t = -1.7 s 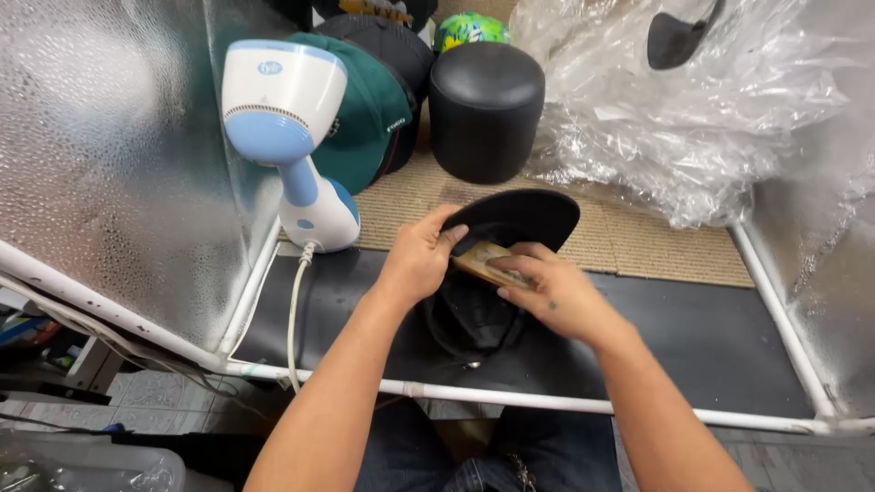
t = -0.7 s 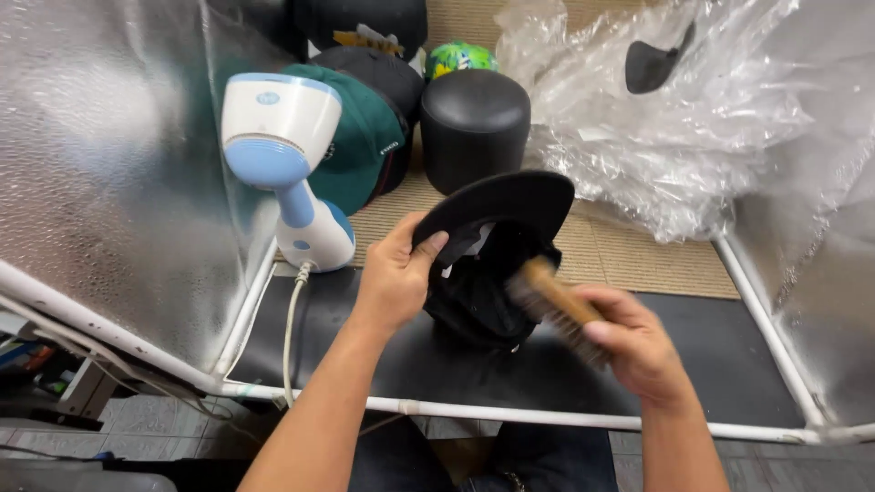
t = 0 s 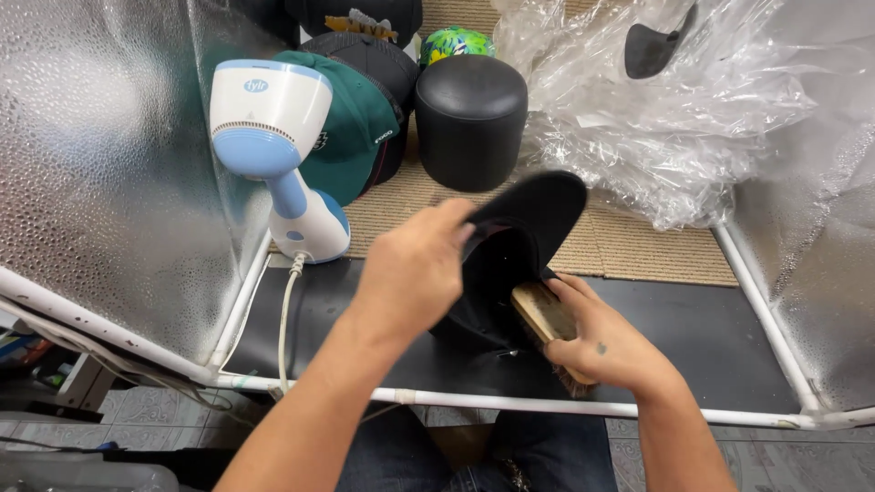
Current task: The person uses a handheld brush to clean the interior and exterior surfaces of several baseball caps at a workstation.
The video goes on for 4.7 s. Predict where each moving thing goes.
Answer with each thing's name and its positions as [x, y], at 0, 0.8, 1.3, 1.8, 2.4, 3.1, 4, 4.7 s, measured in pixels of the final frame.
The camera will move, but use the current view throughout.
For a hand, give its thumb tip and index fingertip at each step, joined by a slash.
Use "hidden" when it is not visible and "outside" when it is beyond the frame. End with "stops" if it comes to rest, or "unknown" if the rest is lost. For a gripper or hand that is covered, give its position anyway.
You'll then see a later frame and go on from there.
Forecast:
black baseball cap: [506, 260] [523, 282] [505, 277] [509, 267] [518, 253] [520, 265] [516, 266] [515, 272]
wooden bristle brush: [550, 328] [528, 312] [520, 331] [493, 308] [549, 327] [532, 275] [502, 301] [517, 286]
left hand: [464, 223]/[474, 208] [514, 257]/[531, 251] [485, 242]/[501, 229] [487, 239]/[503, 226] [482, 218]/[499, 199] [514, 232]/[525, 213] [508, 224]/[521, 202] [506, 227]/[519, 205]
right hand: [551, 351]/[548, 281] [529, 329]/[520, 304] [534, 364]/[513, 330] [494, 346]/[489, 313] [548, 346]/[543, 282] [533, 305]/[528, 268] [514, 331]/[506, 318] [504, 304]/[503, 277]

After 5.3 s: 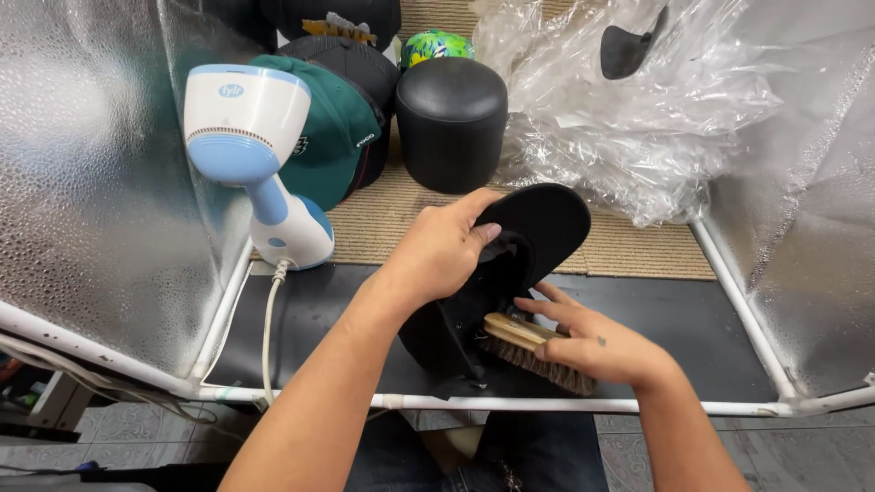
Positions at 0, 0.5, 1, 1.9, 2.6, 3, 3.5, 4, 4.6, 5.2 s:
black baseball cap: [495, 276] [494, 281] [505, 280] [512, 285] [507, 275] [504, 277] [499, 278] [496, 263] [493, 282] [497, 286]
wooden bristle brush: [539, 350] [555, 344] [534, 286] [492, 338] [504, 349] [517, 309] [504, 337] [480, 321] [514, 325] [482, 350]
left hand: [496, 223]/[511, 197] [498, 241]/[497, 205] [510, 229]/[508, 204] [495, 232]/[502, 212] [477, 232]/[489, 220] [484, 228]/[493, 214] [478, 235]/[489, 221] [466, 212]/[475, 196] [469, 237]/[473, 230] [477, 235]/[490, 219]
right hand: [533, 350]/[516, 299] [569, 345]/[552, 294] [538, 320]/[533, 282] [501, 364]/[484, 344] [517, 378]/[495, 351] [518, 339]/[511, 306] [520, 362]/[499, 339] [492, 354]/[483, 331] [522, 358]/[506, 329] [487, 375]/[473, 352]

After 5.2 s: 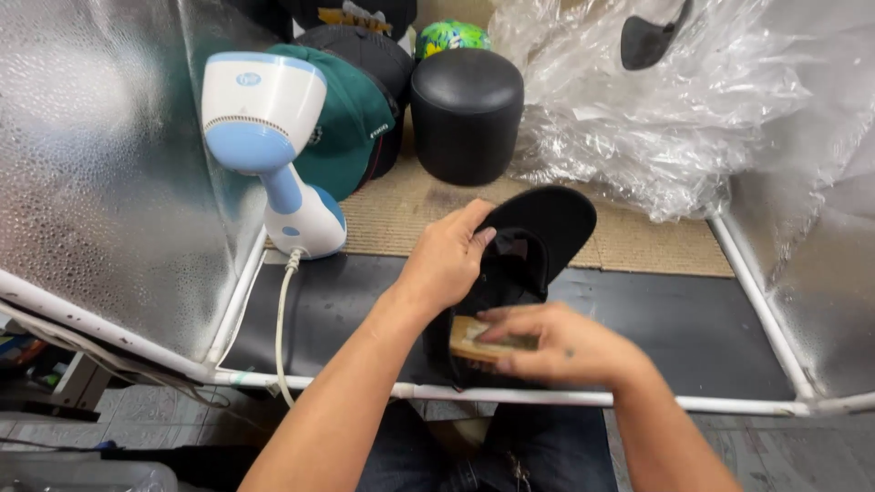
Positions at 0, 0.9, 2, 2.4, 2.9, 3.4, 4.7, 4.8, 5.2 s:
wooden bristle brush: [492, 343] [516, 285] [513, 334] [496, 299] [493, 334] [511, 275] [491, 326] [513, 276] [491, 291]
left hand: [489, 228]/[502, 211] [490, 230]/[498, 214] [479, 226]/[487, 217] [500, 216]/[510, 207] [483, 218]/[488, 215] [481, 225]/[485, 216] [479, 227]/[479, 223] stops
right hand: [497, 368]/[483, 345] [512, 311]/[510, 282] [532, 366]/[510, 340] [496, 327]/[497, 304] [480, 361]/[475, 340] [513, 302]/[508, 276] [500, 354]/[488, 334] [508, 297]/[507, 276] [488, 323]/[486, 306]

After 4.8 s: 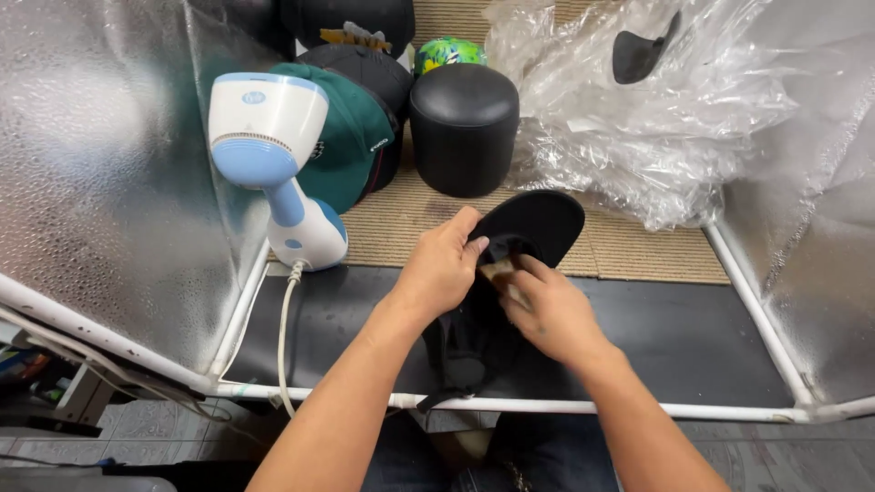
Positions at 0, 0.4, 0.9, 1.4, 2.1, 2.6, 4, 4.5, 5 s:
wooden bristle brush: [509, 284] [487, 299] [497, 364] [481, 357] [497, 298] [505, 377] [477, 311] [490, 289] [499, 356]
left hand: [481, 241]/[481, 236] [479, 237]/[478, 235] [476, 238]/[466, 239] [479, 238]/[468, 246] [499, 234]/[500, 230] [477, 235]/[464, 240] [470, 224]/[478, 214] [470, 236]/[473, 228] [470, 237]/[456, 239]
right hand: [505, 305]/[503, 285] [486, 331]/[483, 315] [513, 391]/[491, 375] [487, 381]/[469, 367] [493, 329]/[494, 309] [526, 403]/[500, 384] [481, 341]/[481, 321] [489, 310]/[487, 294] [511, 388]/[490, 366]

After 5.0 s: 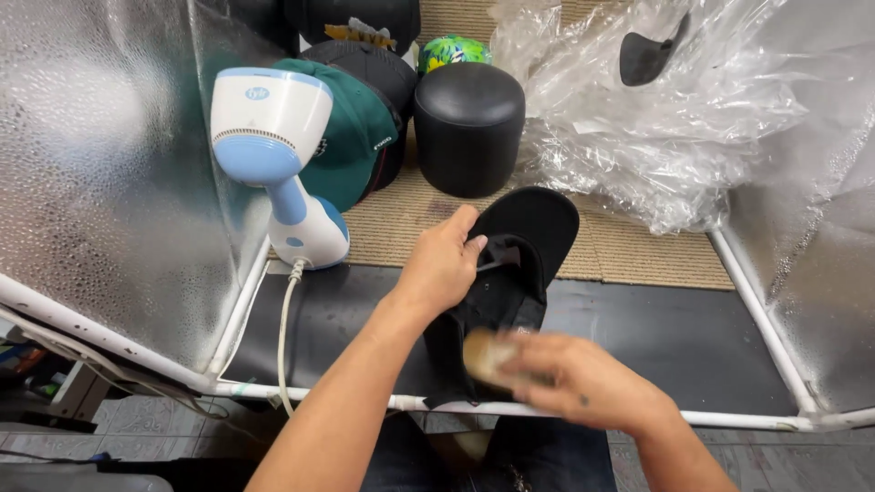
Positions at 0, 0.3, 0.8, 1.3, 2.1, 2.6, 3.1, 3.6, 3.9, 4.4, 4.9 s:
black baseball cap: [500, 284] [500, 286] [500, 288] [512, 284] [496, 257] [483, 263] [463, 249] [477, 262] [474, 263] [481, 275] [499, 280]
wooden bristle brush: [506, 361] [513, 314] [522, 302] [486, 314] [489, 262] [505, 348] [535, 263] [528, 212] [475, 309] [539, 243] [491, 302]
left hand: [479, 240]/[465, 242] [479, 241]/[464, 245] [479, 241]/[475, 239] [488, 240]/[486, 243] [461, 224]/[465, 206] [427, 219]/[429, 201] [426, 308]/[407, 280] [419, 289]/[412, 279] [424, 310]/[421, 295] [431, 320]/[401, 300] [444, 344]/[445, 289]
right hand: [517, 394]/[496, 370] [523, 350]/[511, 327] [528, 337]/[518, 310] [480, 348]/[474, 328] [487, 289]/[490, 273] [493, 368]/[483, 358] [542, 258]/[534, 236] [528, 213]/[526, 190] [483, 324]/[475, 302] [545, 244]/[544, 227] [492, 287]/[472, 271]

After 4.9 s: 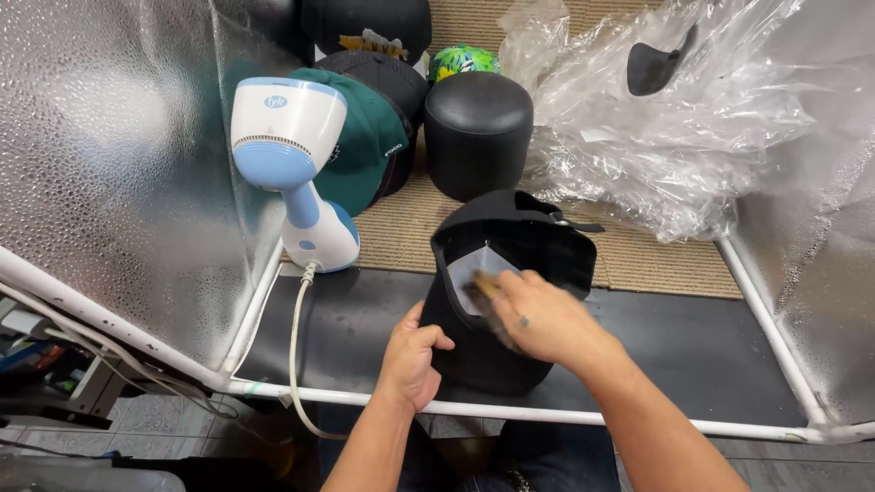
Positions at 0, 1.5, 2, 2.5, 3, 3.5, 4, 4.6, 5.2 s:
black baseball cap: [503, 284] [505, 287] [482, 302] [479, 301] [495, 305] [481, 308] [485, 284] [469, 300] [469, 302]
wooden bristle brush: [495, 306] [489, 333] [531, 297] [508, 304] [486, 300] [523, 273] [522, 270] [530, 276] [495, 305]
left hand: [448, 347]/[450, 293] [439, 344]/[443, 299] [432, 336]/[433, 312] [428, 341]/[422, 317] [443, 346]/[440, 334] [432, 309]/[437, 294] [440, 341]/[443, 319] [417, 356]/[416, 359] [415, 370]/[411, 365]
right hand: [496, 291]/[477, 276] [494, 337]/[482, 311] [537, 311]/[544, 301] [517, 324]/[513, 298] [490, 320]/[495, 301] [526, 296]/[532, 275] [530, 280]/[533, 265] [525, 309]/[534, 292] [499, 338]/[498, 308]

